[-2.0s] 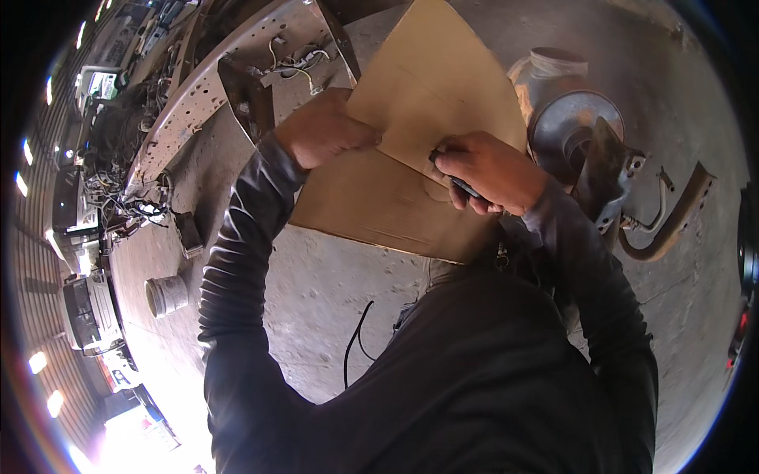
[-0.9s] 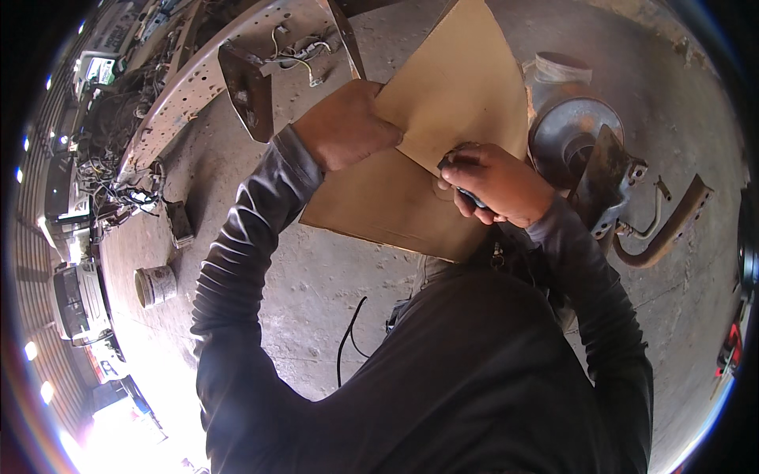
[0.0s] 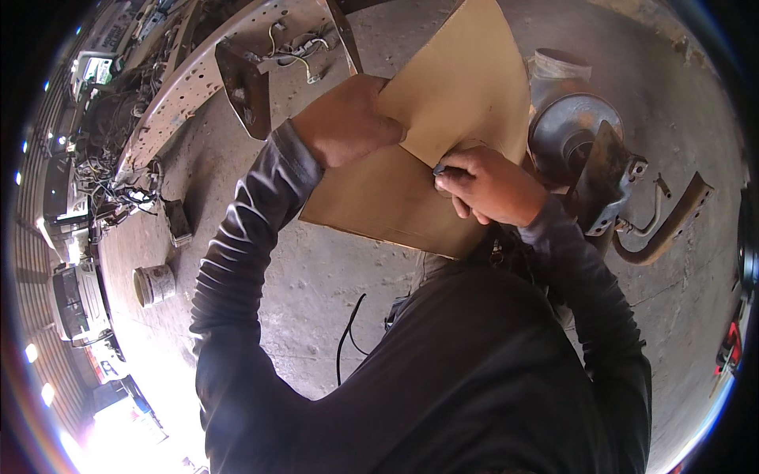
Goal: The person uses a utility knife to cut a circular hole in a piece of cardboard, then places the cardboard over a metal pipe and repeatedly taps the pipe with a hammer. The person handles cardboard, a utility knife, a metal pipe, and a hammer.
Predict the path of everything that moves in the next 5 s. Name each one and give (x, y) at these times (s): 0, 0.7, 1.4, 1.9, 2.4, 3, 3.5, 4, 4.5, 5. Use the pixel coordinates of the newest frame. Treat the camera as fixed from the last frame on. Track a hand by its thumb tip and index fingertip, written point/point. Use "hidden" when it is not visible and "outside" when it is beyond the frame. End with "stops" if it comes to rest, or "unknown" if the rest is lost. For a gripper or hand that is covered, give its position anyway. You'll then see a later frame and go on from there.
cardboard sheet with printed back: (427, 145) (398, 133) (399, 138) (407, 144) (397, 146) (391, 123) (400, 146) (409, 145) (420, 137) (425, 136)
utility knife: (446, 174) (421, 159) (418, 165) (423, 167) (424, 176) (416, 138) (449, 169) (450, 173) (457, 174) (461, 178)
left hand: (401, 134)/(395, 122) (354, 116)/(367, 94) (362, 126)/(374, 102) (381, 127)/(386, 105) (265, 211)/(325, 141) (356, 161)/(350, 144) (356, 155)/(355, 135) (367, 153)/(363, 130) (382, 147)/(382, 126) (384, 143)/(384, 125)
right hand: (438, 178)/(443, 192) (425, 168)/(432, 183) (421, 179)/(431, 187) (420, 170)/(431, 177) (424, 182)/(431, 180) (419, 145)/(420, 161) (427, 149)/(432, 169) (429, 153)/(435, 172) (438, 153)/(441, 174) (444, 159)/(446, 178)

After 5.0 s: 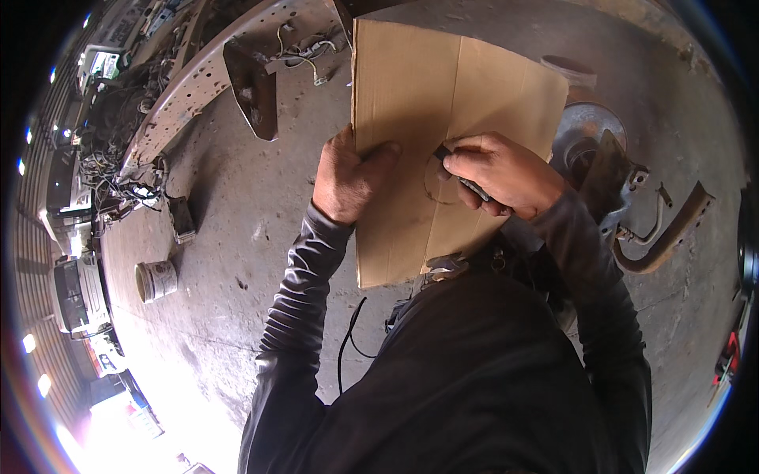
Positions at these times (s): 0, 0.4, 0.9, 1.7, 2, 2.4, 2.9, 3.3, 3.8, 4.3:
cardboard sheet with printed back: (433, 140) (436, 137) (437, 138) (451, 139) (445, 139) (454, 140) (456, 141) (461, 144) (461, 128) (471, 129)
utility knife: (467, 182) (467, 182) (466, 185) (465, 179) (474, 182) (459, 178) (459, 171) (457, 177) (464, 157) (467, 160)
left hand: (393, 146)/(393, 128) (398, 138)/(396, 119) (403, 136)/(398, 119) (417, 138)/(416, 120) (414, 133)/(410, 119) (419, 140)/(415, 125) (421, 134)/(421, 119) (425, 136)/(424, 122) (417, 160)/(414, 145) (423, 168)/(422, 148)
right hand: (451, 164)/(452, 182) (455, 164)/(460, 185) (448, 164)/(450, 183) (459, 167)/(465, 188) (466, 171)/(475, 193) (457, 175)/(467, 196) (459, 181)/(471, 196) (456, 183)/(467, 187) (472, 166)/(477, 189) (472, 166)/(485, 189)

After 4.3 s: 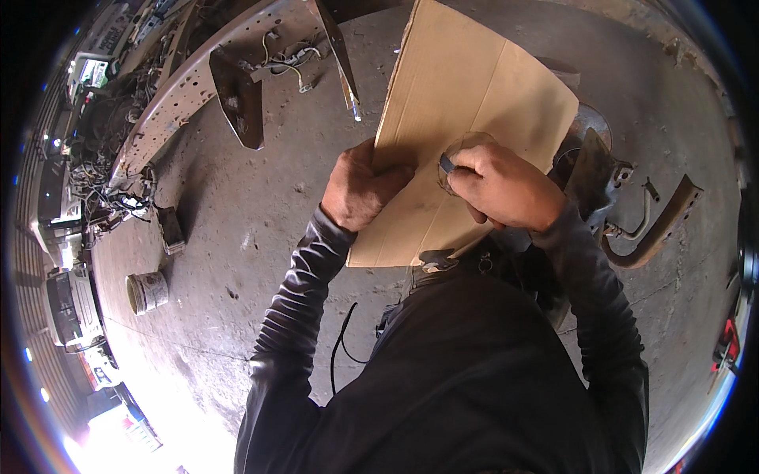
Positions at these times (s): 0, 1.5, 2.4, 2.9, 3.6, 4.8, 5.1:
cardboard sheet with printed back: (453, 133) (429, 134) (436, 135) (469, 133) (461, 135) (441, 149) (382, 115)
utility knife: (449, 165) (448, 158) (444, 162) (459, 173) (465, 174) (454, 179) (515, 179)
left hand: (406, 173)/(405, 154) (394, 162)/(392, 146) (400, 163)/(394, 147) (426, 168)/(421, 151) (428, 167)/(423, 151) (401, 139)/(404, 111) (307, 136)/(310, 102)
right hand: (454, 171)/(468, 193) (450, 171)/(452, 179) (451, 172)/(457, 182) (465, 170)/(480, 186) (472, 181)/(486, 198) (456, 188)/(464, 189) (531, 201)/(510, 199)

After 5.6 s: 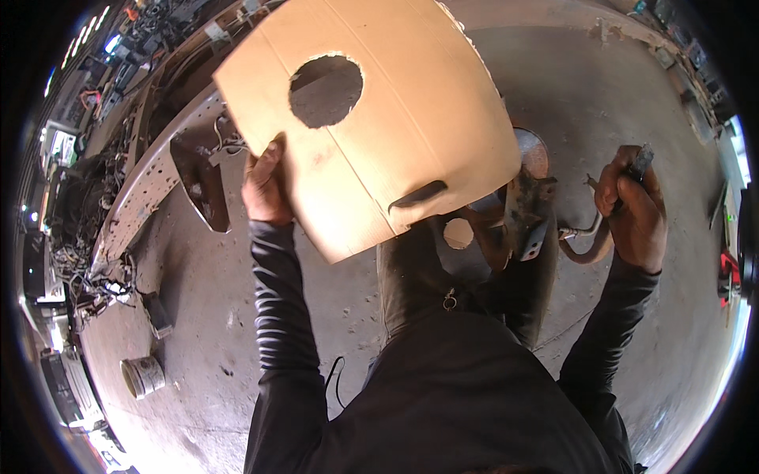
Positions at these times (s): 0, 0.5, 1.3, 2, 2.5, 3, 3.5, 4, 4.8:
cardboard sheet with printed back: (368, 118) (346, 116) (334, 231) (320, 272) (320, 272) (320, 272) (320, 272) (320, 272) (326, 285)
utility knife: (637, 168) (639, 274) (600, 271) (596, 273) hidden hidden hidden (600, 191) (650, 214)
rusty metal canister with pipe opening and bracket arms: (528, 190) (528, 190) (490, 173) (495, 173) (463, 152) (482, 121) (488, 120) (492, 153) (488, 160)
left hand: (268, 147)/(275, 133) (275, 182)/(287, 169) (317, 277)/(315, 265) (345, 330)/(347, 334) (478, 265)/(465, 212) (517, 171)/(492, 138) (494, 151)/(477, 130) (459, 149)/(451, 128) (368, 292)/(353, 285)
right hand: (623, 178)/(610, 157) (636, 262)/(632, 260) (611, 249)/(604, 244) (610, 254)/(602, 251) (613, 212)/(604, 220) (602, 126)/(603, 140) (599, 136)/(598, 144) (588, 177)/(585, 188) (644, 201)/(636, 227)

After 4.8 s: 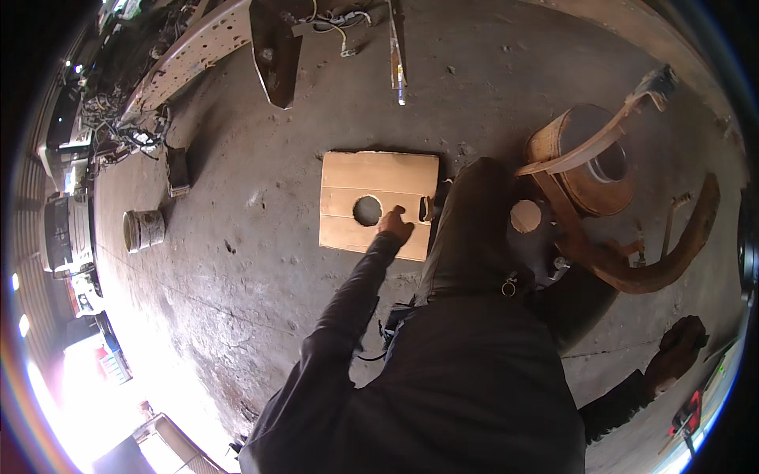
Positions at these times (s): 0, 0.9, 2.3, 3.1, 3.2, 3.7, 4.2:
cardboard sheet with printed back: (377, 201) (389, 213) (304, 51) (601, 95) (610, 104) (622, 138) (625, 155)
utility knife: (694, 334) (659, 318) (681, 329) (656, 286) (652, 277) (624, 233) (616, 229)
left hand: (411, 223)/(399, 208) (412, 243)/(399, 234) (284, 104)/(309, 97) (549, 95)/(562, 102) (555, 98)/(567, 106) (559, 102)/(569, 112) (541, 101)/(551, 110)
right hand: (698, 321)/(679, 333) (650, 304)/(644, 301) (680, 314)/(676, 299) (658, 282)/(656, 272) (655, 254)/(649, 244) (629, 237)/(628, 229) (630, 229)/(629, 222)

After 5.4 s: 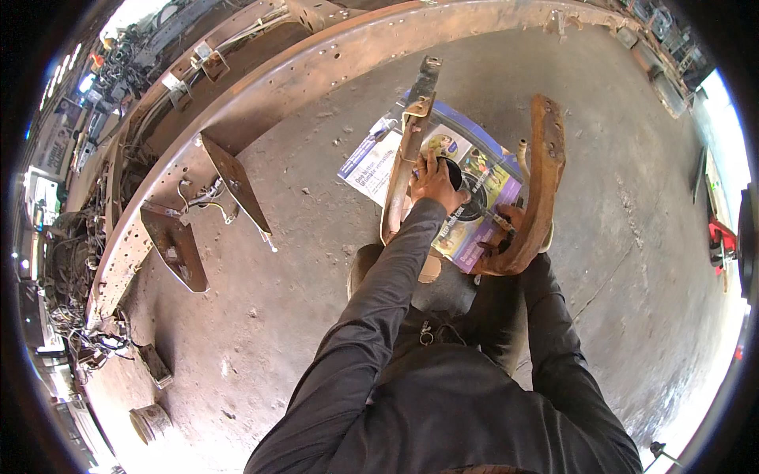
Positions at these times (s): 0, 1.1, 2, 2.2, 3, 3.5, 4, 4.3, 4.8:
cardboard sheet with printed back: (445, 178) (444, 187) (449, 184) (456, 190) (445, 185) stops
utility knife: (503, 222) hidden hidden hidden hidden hidden (555, 242) (561, 252) (572, 206)
rusty metal canister with pipe opening and bracket arms: (516, 249) (515, 254) (521, 261) (521, 267) (517, 255) (525, 250) (524, 248) (524, 248) (518, 254)
left hand: (468, 197)/(438, 157) (455, 202)/(423, 158) (456, 204)/(453, 154) (454, 207)/(452, 163) (448, 232)/(430, 192) (451, 238)/(442, 198) (447, 232)/(450, 196) (448, 239)/(436, 204) (448, 232)/(434, 193)
right hand: (513, 212)/(510, 205) (536, 225)/(527, 225) (536, 240)/(532, 242) (535, 241)/(530, 242) (532, 233)/(528, 233) (542, 226)/(538, 219) (546, 237)/(538, 237) (560, 246)/(553, 244) (554, 202)/(552, 202)

